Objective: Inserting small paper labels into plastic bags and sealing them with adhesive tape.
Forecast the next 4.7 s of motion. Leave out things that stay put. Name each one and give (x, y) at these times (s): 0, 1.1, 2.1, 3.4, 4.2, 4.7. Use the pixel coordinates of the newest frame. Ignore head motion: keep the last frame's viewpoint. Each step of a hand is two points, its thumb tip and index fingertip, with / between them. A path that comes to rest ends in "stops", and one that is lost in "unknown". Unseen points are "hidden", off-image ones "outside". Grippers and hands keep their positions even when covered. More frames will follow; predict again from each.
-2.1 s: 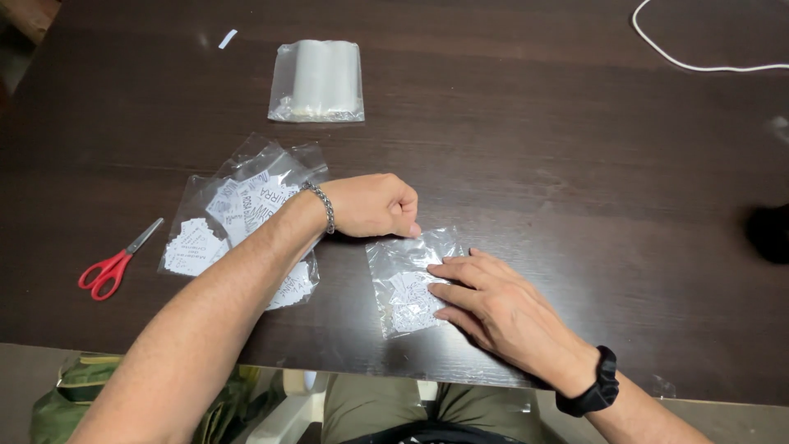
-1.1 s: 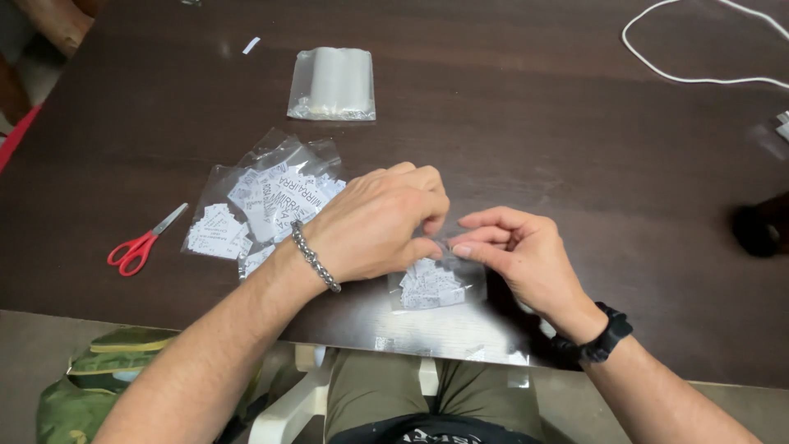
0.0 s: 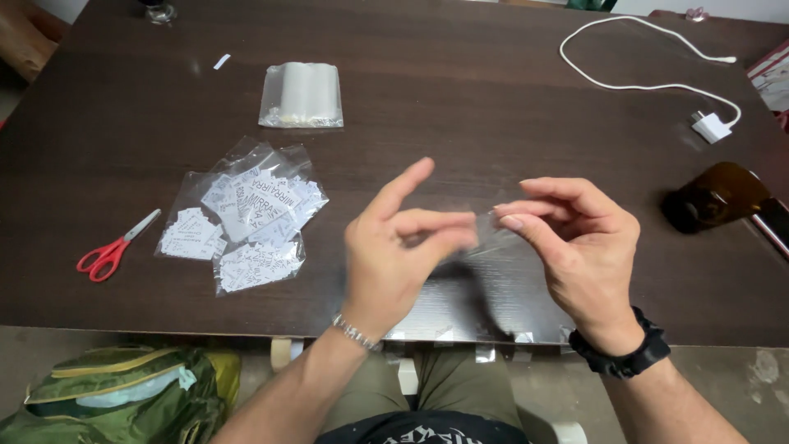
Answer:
clear plastic bag of paper labels: (491, 237) (401, 162) (433, 230) (427, 222) (422, 192) (422, 192)
clear plastic bag of vanilla labels: (259, 263) (259, 263) (259, 263) (259, 263) (265, 262) (314, 269)
left hand: (475, 243)/(430, 168) (400, 160)/(387, 156) (394, 205)/(408, 203) (431, 246)/(407, 201) (276, 286)/(260, 261) (304, 293)/(299, 281)
right hand: (510, 211)/(526, 188) (554, 142)/(462, 134) (476, 208)/(463, 201) (433, 228)/(433, 205) (388, 325)/(382, 289) (310, 246)/(308, 250)

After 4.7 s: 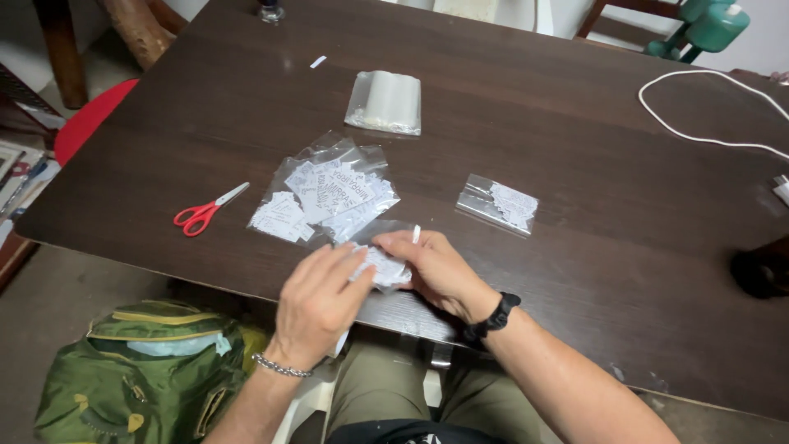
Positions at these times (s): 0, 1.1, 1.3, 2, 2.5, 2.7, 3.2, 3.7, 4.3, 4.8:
clear plastic bag of vanilla labels: (382, 259) (463, 252) (463, 252) (463, 252) (463, 252) (463, 252) (463, 252) (463, 252) (455, 253) (455, 255)
piece of clear tape: hidden hidden (403, 362) (406, 350) (415, 342) (416, 331) (442, 368) (451, 305) (462, 220) (464, 230)
left hand: (375, 278)/(373, 266) (387, 348)/(385, 370) (395, 359)/(400, 375) (400, 352)/(406, 359) (406, 344)/(390, 305) (405, 331)/(394, 302) (437, 350)/(443, 331) (439, 294)/(444, 306) (460, 216)/(463, 201) (461, 228)/(468, 196)
right hand: (383, 237)/(375, 241) (506, 246)/(520, 201) (482, 305)/(490, 256) (409, 361)/(406, 337) (419, 339)/(412, 339) (420, 337)/(413, 337) (454, 361)/(457, 374) (472, 296)/(450, 303) (470, 270)/(456, 263) (469, 271)/(457, 264)

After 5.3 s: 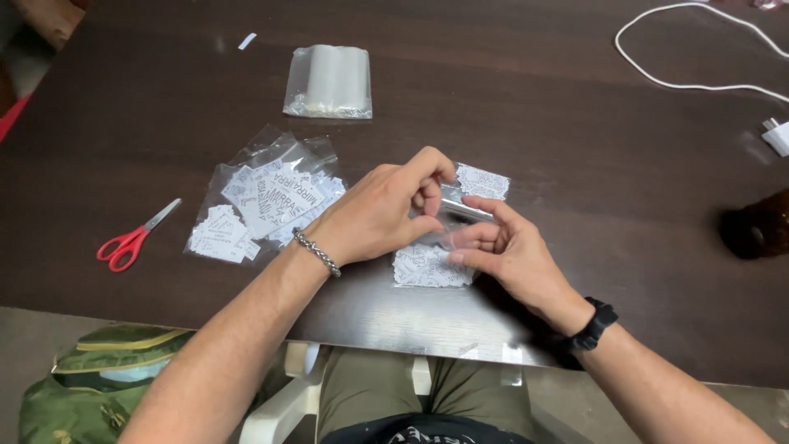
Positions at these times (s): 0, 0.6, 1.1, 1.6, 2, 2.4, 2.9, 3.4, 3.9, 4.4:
clear plastic bag of vanilla labels: (433, 257) (471, 216) (477, 270) (520, 351) (519, 389) (479, 294) (481, 326) (477, 316) stops
piece of clear tape: (444, 200) (472, 156) hidden hidden hidden hidden hidden hidden hidden hidden
left hand: (435, 232)/(447, 187) (444, 241)/(370, 133) (472, 236)/(474, 238) (467, 309)/(489, 271) (502, 370)/(501, 288) (464, 311)/(453, 291) (431, 290)/(444, 278) (477, 320)/(430, 272) (472, 323)/(411, 215) (485, 318)/(480, 320)
right hand: (454, 261)/(465, 198) (495, 233)/(527, 180) (534, 264)/(569, 180) (538, 287)/(543, 214) (583, 317)/(554, 210) (513, 293)/(504, 277) (526, 285)/(506, 276) (532, 295)/(509, 290) (472, 313)/(479, 311) (481, 308)/(484, 302)

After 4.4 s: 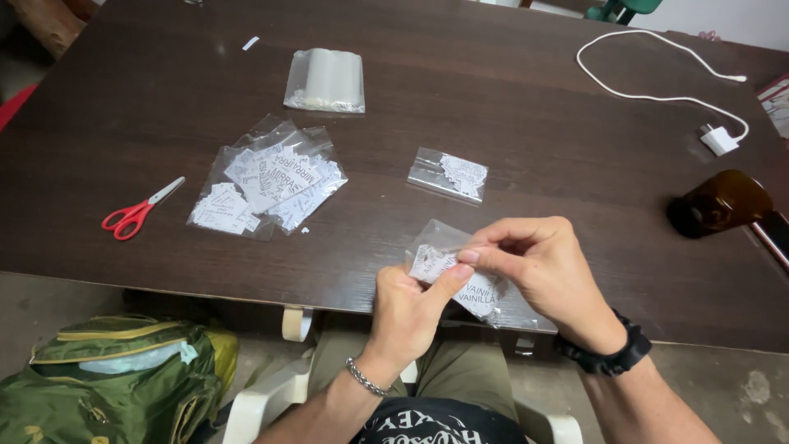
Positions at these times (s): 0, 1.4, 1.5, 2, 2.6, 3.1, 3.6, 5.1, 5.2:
clear plastic bag of vanilla labels: (456, 269) (442, 167) (464, 149) (450, 178) stops
clear plastic bag of MIRRA labels: (270, 173) (270, 173) (270, 173) (270, 173) (254, 156) (179, 126) (282, 122) (455, 235) (455, 235)
clear plastic bag of fine-print labels: (223, 205) (223, 205) (223, 205) (223, 205) (223, 205) (231, 183) (241, 158) (249, 165) (249, 165)
left hand: (466, 272)/(462, 275) (423, 195)/(410, 209) (424, 179)/(429, 159) (328, 226)/(320, 214) (257, 175)/(255, 166) (179, 153)/(169, 139) (286, 198)/(252, 162) (398, 327)/(405, 331) (398, 326)/(405, 330)
right hand: (462, 256)/(465, 251) (572, 194)/(560, 163) (600, 215)/(588, 182) (430, 365)/(396, 368) (386, 374)/(366, 384) (328, 208)/(331, 184) (293, 97)/(305, 93) (406, 327)/(396, 311) (407, 322)/(397, 313)

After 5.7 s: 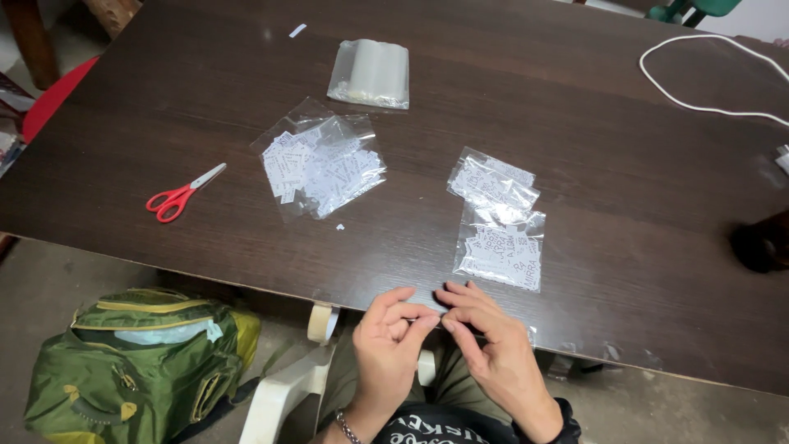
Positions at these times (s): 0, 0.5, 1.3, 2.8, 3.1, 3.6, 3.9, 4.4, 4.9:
clear plastic bag of MIRRA labels: (499, 248) (499, 248) (499, 244) (478, 275) (483, 274) (497, 262) (511, 231) (570, 328) (522, 243)
piece of clear tape: (441, 318) (462, 391) (466, 257) (484, 236) hidden hidden hidden hidden hidden
left hand: (433, 320)/(419, 293) (464, 375)/(475, 353) (460, 259)/(464, 248) (482, 237)/(490, 186) (485, 239)/(503, 185) (492, 232)/(483, 162) (499, 244)/(474, 189) (531, 298)/(539, 213) (507, 257)/(486, 243)
right hand: (448, 321)/(441, 326) (469, 372)/(466, 387) (532, 227)/(555, 200) (481, 310)/(486, 272) (515, 262)/(559, 204) (515, 243)/(538, 190) (544, 236)/(576, 176) (578, 260)/(582, 194) (554, 275)/(543, 234)

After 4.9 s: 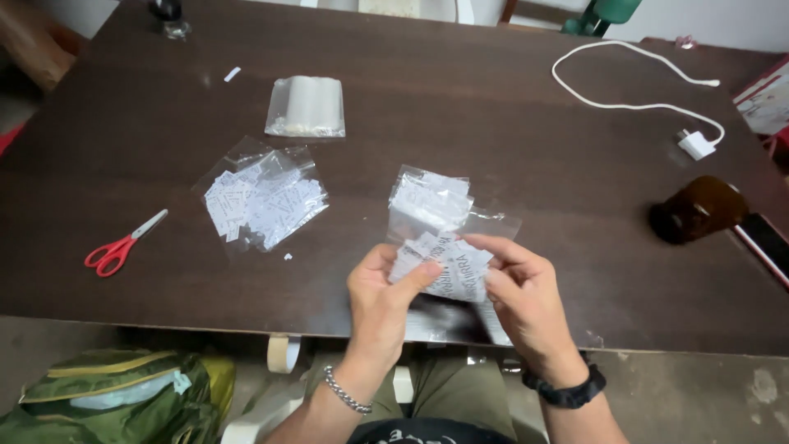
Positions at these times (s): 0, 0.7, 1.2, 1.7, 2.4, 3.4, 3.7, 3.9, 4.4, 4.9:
clear plastic bag of MIRRA labels: (450, 253) (456, 308) (463, 302) (452, 298) (444, 328) (415, 207) (415, 207) (408, 199) (425, 163) (425, 163)
clear plastic bag of fine-print labels: (232, 199) (232, 199) (232, 199) (232, 199) (232, 199) (232, 199) (239, 205) (245, 192) (339, 224) (416, 253)
left hand: (437, 267)/(419, 257) (394, 274)/(425, 274) (465, 303)/(443, 244) (455, 295)/(444, 244) (448, 330)/(428, 303) (280, 204)/(267, 176) (252, 181)/(248, 156) (245, 165)/(243, 156) (337, 187)/(335, 188) (403, 251)/(385, 245)
right hand: (477, 278)/(464, 241) (498, 276)/(480, 272) (523, 275)/(509, 305) (452, 290)/(455, 295) (459, 315)/(465, 321) (451, 393)/(435, 381) (398, 329)/(389, 300) (392, 292)/(391, 247) (390, 234)/(407, 172) (536, 289)/(535, 269)

